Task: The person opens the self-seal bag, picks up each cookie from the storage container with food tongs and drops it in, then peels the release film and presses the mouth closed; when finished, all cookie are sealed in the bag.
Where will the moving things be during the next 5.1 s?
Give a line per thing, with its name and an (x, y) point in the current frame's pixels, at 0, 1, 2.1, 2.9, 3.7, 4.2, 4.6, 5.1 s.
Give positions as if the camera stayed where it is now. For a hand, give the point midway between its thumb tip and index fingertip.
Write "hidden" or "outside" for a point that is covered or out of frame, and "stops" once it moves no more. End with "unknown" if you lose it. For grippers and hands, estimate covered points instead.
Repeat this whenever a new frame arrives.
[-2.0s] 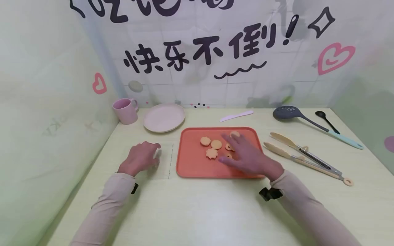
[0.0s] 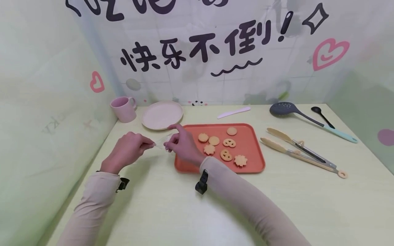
metal food tongs with beige tips: (302, 151) (302, 151) (302, 151) (302, 151) (297, 143) (289, 137) (282, 142) (277, 143)
left hand: (153, 147) (158, 146) (148, 139) (148, 141) stops
right hand: (165, 136) (166, 140) (193, 154) (286, 143) (298, 147) (287, 144) (277, 154) (275, 155)

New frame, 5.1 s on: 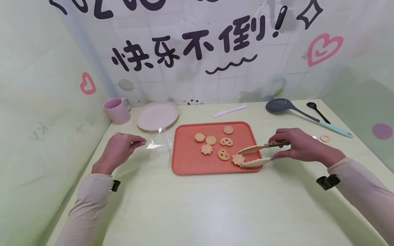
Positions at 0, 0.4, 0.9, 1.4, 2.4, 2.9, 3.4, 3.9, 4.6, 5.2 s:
clear self-seal plastic bag: (153, 146) (153, 147) (155, 148) (155, 149) (153, 153) stops
metal food tongs with beige tips: (277, 148) (277, 147) (263, 143) (237, 141) (176, 144) (168, 143) (196, 136) (222, 129) (220, 128) (198, 138)
flower-shaped cookie: (238, 159) (236, 157) (224, 153) (200, 150) (149, 155) (137, 160) stops
round scalloped cookie: (199, 137) (199, 137) (199, 137) (199, 137) (199, 137) (199, 137) (199, 137) (199, 137) (197, 137) (168, 149)
left hand: (144, 144) (146, 144) (148, 145) (149, 146) (154, 143) (145, 143) (141, 146) (141, 145) (141, 149) (143, 148)
right hand: (272, 154) (271, 152) (258, 148) (232, 145) (175, 145) (164, 148) (193, 139) (224, 133) (223, 131) (197, 141)

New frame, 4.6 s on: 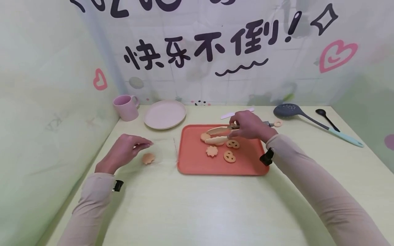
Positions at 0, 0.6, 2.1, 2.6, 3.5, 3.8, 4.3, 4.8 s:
metal food tongs with beige tips: (234, 131) (212, 139) (205, 139) (241, 145) (241, 146) (242, 147) (242, 147) (228, 146)
round scalloped cookie: (205, 137) (177, 149) (158, 157) stops
flower-shaped cookie: (212, 151) (212, 151) (212, 151) (212, 151) (210, 149) (211, 150) (211, 149) (194, 149)
right hand: (230, 133) (206, 142) (199, 144) (238, 148) (239, 148) (241, 148) (241, 149) (224, 149)

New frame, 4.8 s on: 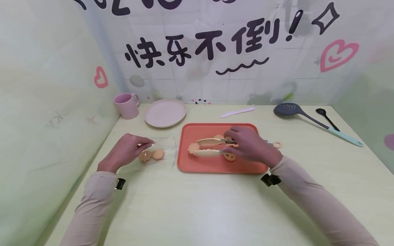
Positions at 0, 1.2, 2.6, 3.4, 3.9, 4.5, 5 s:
metal food tongs with beige tips: (228, 145) (179, 144) (234, 133) (248, 136) (247, 134) (228, 138) (203, 142)
flower-shaped cookie: (194, 148) (146, 154) stops
plain round cookie: (219, 137) (219, 137) (219, 137) (219, 137) (216, 140) (195, 145) (172, 151)
right hand: (225, 147) (175, 147) (230, 135) (247, 138) (244, 137) (225, 141) (198, 145)

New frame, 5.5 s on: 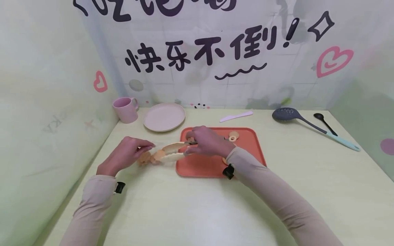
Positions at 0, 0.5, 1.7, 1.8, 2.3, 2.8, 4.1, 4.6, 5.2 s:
metal food tongs with beige tips: (190, 146) (186, 146) (239, 147) (248, 150) (265, 160) (261, 158) (193, 151) (184, 149) (222, 146)
plain round cookie: (159, 155) (151, 160) (157, 158) (157, 158) (157, 158) (157, 158) hidden hidden hidden
round cookie with holes: (228, 160) (228, 160) (228, 160) (228, 160) (228, 160) (226, 157) (162, 156) (157, 153) (158, 155)
right hand: (187, 151) (184, 152) (235, 150) (244, 153) (261, 164) (258, 162) (189, 154) (180, 153) (217, 149)

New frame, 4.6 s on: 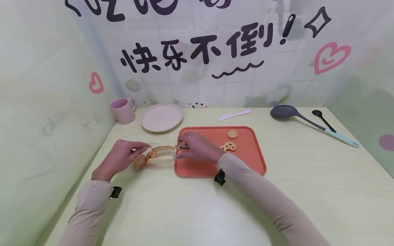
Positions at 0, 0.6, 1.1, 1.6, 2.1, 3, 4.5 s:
metal food tongs with beige tips: (182, 150) (220, 146) (264, 144) (266, 147) (260, 146) (200, 152) (227, 140)
pretzel-shaped cookie: (230, 146) (230, 146) (230, 146) (230, 146) (224, 145) (165, 156) (162, 158)
right hand: (177, 154) (214, 148) (260, 148) (263, 150) (257, 150) (196, 154) (222, 144)

